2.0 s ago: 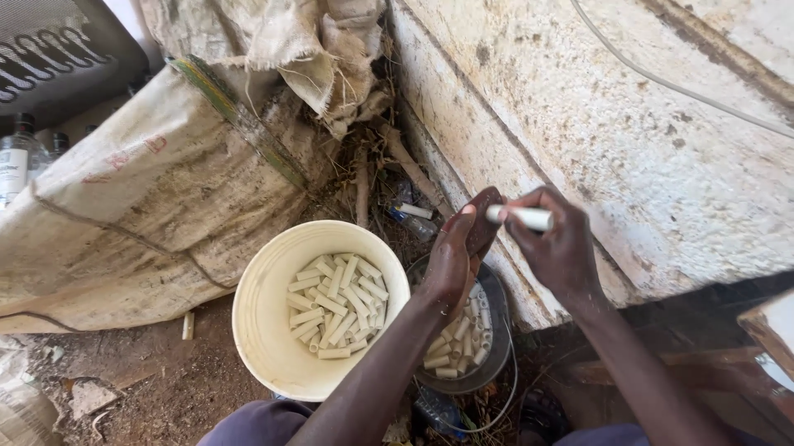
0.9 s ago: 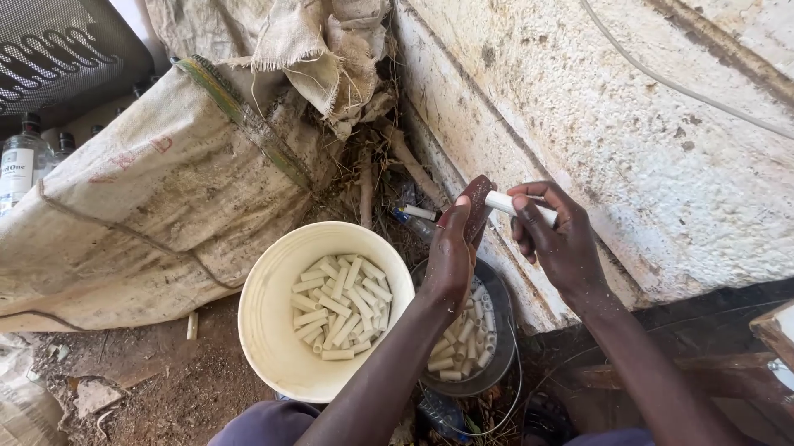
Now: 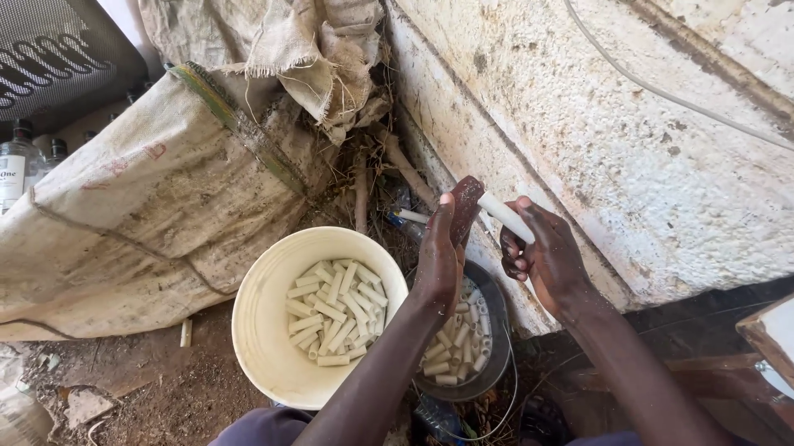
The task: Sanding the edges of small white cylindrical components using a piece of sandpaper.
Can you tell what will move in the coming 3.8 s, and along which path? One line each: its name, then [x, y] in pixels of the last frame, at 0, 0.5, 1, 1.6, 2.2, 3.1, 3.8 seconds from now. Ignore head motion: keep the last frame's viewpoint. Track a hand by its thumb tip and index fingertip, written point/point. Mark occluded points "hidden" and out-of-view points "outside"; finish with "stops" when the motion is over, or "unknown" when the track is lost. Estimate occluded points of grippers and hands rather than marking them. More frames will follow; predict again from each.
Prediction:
dark red sandpaper: [463, 208] [468, 210] [471, 214] [463, 212] [473, 236] [515, 279] [478, 260]
small white tube: [506, 218] [504, 221] [533, 211] [499, 221] [493, 241] [523, 228] [510, 227]
left hand: [441, 197]/[453, 198] [456, 200]/[463, 199] [446, 207]/[461, 205] [437, 203]/[467, 193] [456, 213]/[492, 200] [518, 230]/[547, 251] [453, 241]/[490, 237]
right hand: [524, 202]/[501, 214] [498, 218]/[496, 206] [543, 198]/[525, 196] [508, 216]/[492, 206] [487, 233]/[491, 208] [520, 221]/[519, 215] [518, 206]/[511, 194]

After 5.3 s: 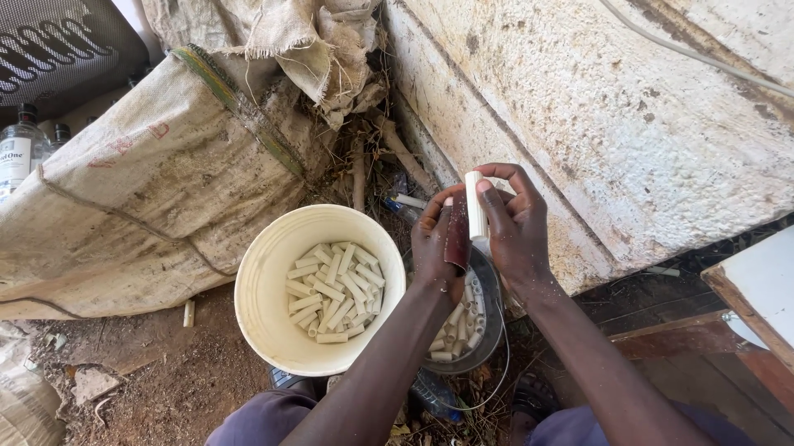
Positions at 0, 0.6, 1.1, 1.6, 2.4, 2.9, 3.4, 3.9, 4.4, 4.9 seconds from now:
dark red sandpaper: [458, 232] [451, 224] [460, 225] [476, 212] [455, 187] [461, 189] [477, 209] [486, 195] [465, 199] [467, 198]
small white tube: [475, 206] [467, 218] [474, 214] [491, 195] [458, 208] [463, 208] [496, 193] [505, 191] [479, 193] [471, 216]
left hand: [451, 201]/[464, 189] [451, 189]/[470, 187] [454, 180]/[486, 195] [471, 208]/[471, 181] [446, 187]/[470, 172] [459, 202]/[477, 185] [478, 229]/[473, 199] [489, 244]/[484, 172] [481, 208]/[488, 182] [465, 216]/[489, 202]
right hand: [481, 186]/[475, 175] [468, 197]/[465, 187] [481, 191]/[475, 180] [498, 172]/[497, 165] [466, 196]/[461, 195] [494, 175]/[491, 174] [510, 172]/[505, 169] [513, 173]/[501, 167] [484, 182]/[484, 178] [506, 166]/[502, 165]

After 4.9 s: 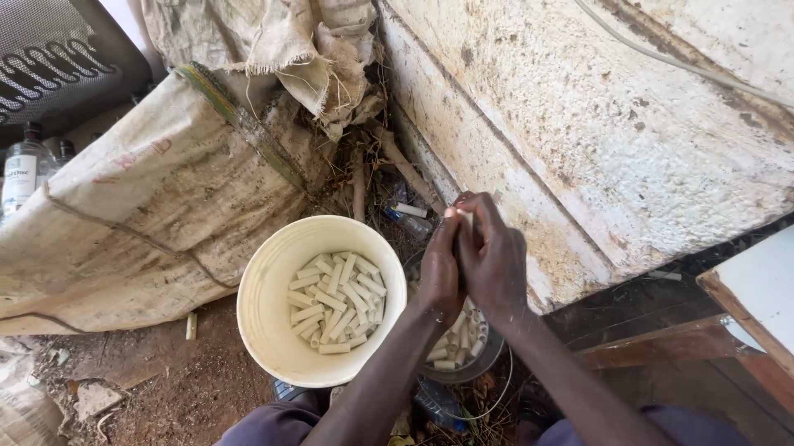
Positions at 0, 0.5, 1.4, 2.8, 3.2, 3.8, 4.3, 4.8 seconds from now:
dark red sandpaper: [459, 201] [435, 211] [459, 228] [445, 209] [441, 212] [437, 205] [438, 211] hidden
small white tube: [464, 218] [488, 196] [477, 207] [488, 205] [472, 220] [483, 210] [474, 236] [455, 302]
left hand: [457, 218]/[481, 204] [411, 210]/[429, 199] [457, 231]/[474, 217] [428, 207]/[444, 191] [428, 216]/[441, 203] [420, 203]/[432, 193] [455, 209]/[463, 184] [450, 303]/[442, 299]
right hand: [497, 168]/[492, 167] [504, 178]/[488, 166] [500, 178]/[502, 175] [481, 193]/[475, 182] [461, 223]/[458, 210] [480, 210]/[480, 197] [460, 232]/[452, 224] [454, 303]/[459, 294]

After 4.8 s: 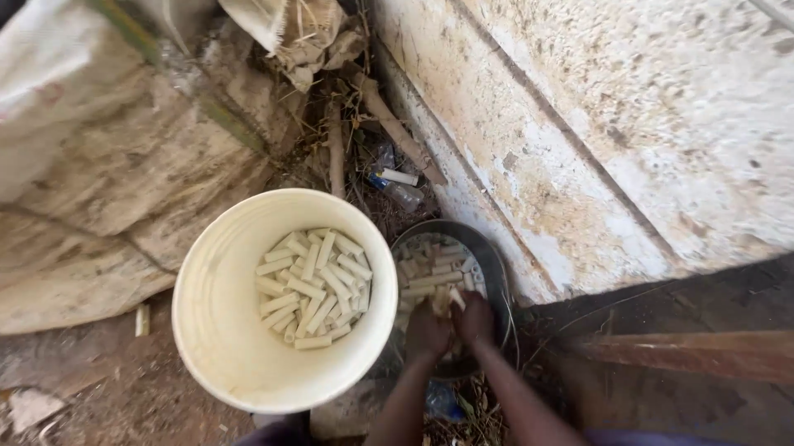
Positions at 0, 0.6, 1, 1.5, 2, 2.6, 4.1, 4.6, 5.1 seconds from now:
dark red sandpaper: hidden hidden hidden [462, 265] [448, 225] [450, 225] [461, 249] [452, 230] [451, 219]
small white tube: [457, 299] [458, 290] [458, 283] [485, 240] [484, 235] [482, 223] [484, 215] [507, 199] [489, 211]
left hand: [452, 300]/[443, 295] [435, 314]/[425, 317] [436, 287]/[440, 292] [451, 259]/[479, 266] [459, 226]/[464, 203] [470, 213]/[464, 205] [468, 235]/[470, 232] [439, 235]/[448, 224] [445, 242]/[445, 217]
right hand: [455, 300]/[460, 291] [431, 322]/[442, 295] [450, 257]/[440, 286] [470, 231]/[470, 239] [487, 231]/[472, 228] [490, 208]/[478, 209] [482, 205]/[483, 207] [522, 171]/[508, 172] [496, 185]/[483, 182]

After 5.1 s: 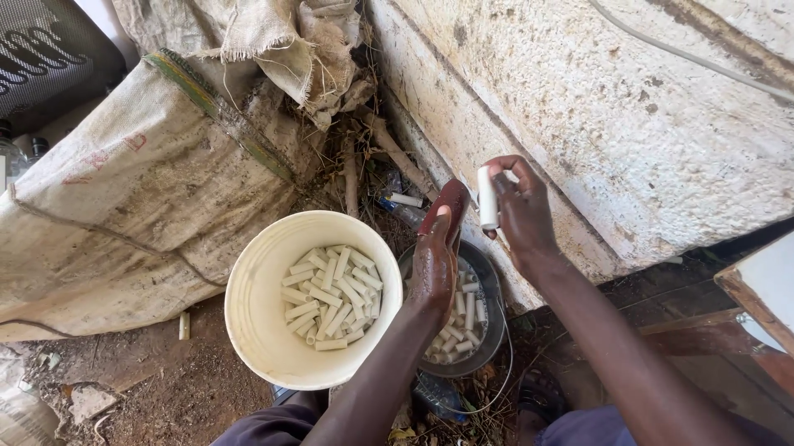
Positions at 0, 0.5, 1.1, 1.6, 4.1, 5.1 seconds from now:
dark red sandpaper: [449, 207] [470, 229] [466, 227] [454, 221] [432, 242] [406, 213]
left hand: [443, 230]/[444, 205] [490, 221]/[486, 204] [444, 233]/[461, 218] [428, 222]/[443, 214] [452, 248]/[439, 238] [390, 242]/[396, 206]
right hand: [494, 170]/[482, 168] [482, 199]/[478, 198] [511, 170]/[501, 169] [504, 169]/[494, 172] [435, 286]/[438, 287] [464, 257]/[456, 261]

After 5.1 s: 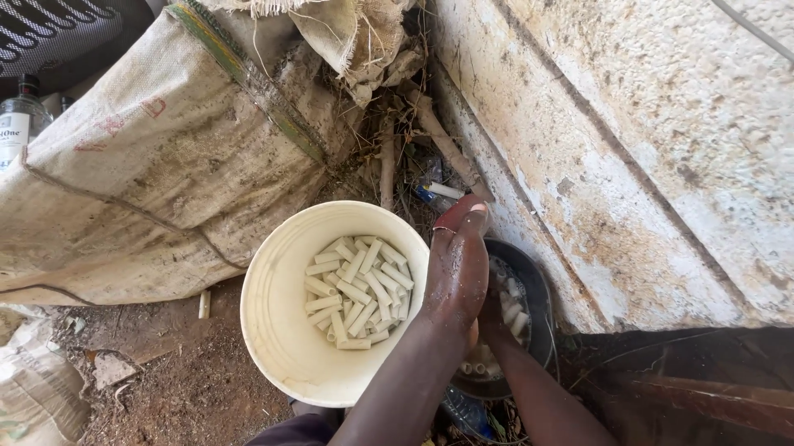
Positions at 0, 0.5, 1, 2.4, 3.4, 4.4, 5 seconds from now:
dark red sandpaper: [457, 213] [445, 218] [460, 220] hidden [519, 215] [503, 197] [537, 227]
small white tube: hidden hidden hidden [512, 267] [584, 222] [565, 215] [566, 213]
left hand: [431, 249]/[444, 203] [389, 257]/[447, 210] [490, 213]/[479, 209] [491, 273]/[497, 275] [534, 230]/[546, 205] [495, 209]/[506, 202] [545, 225]/[552, 188]
right hand: [503, 257]/[492, 261] [468, 303]/[469, 297] [462, 318]/[471, 308] [482, 263]/[491, 295] [571, 224]/[556, 206] [578, 208]/[552, 187] [560, 195]/[558, 183]

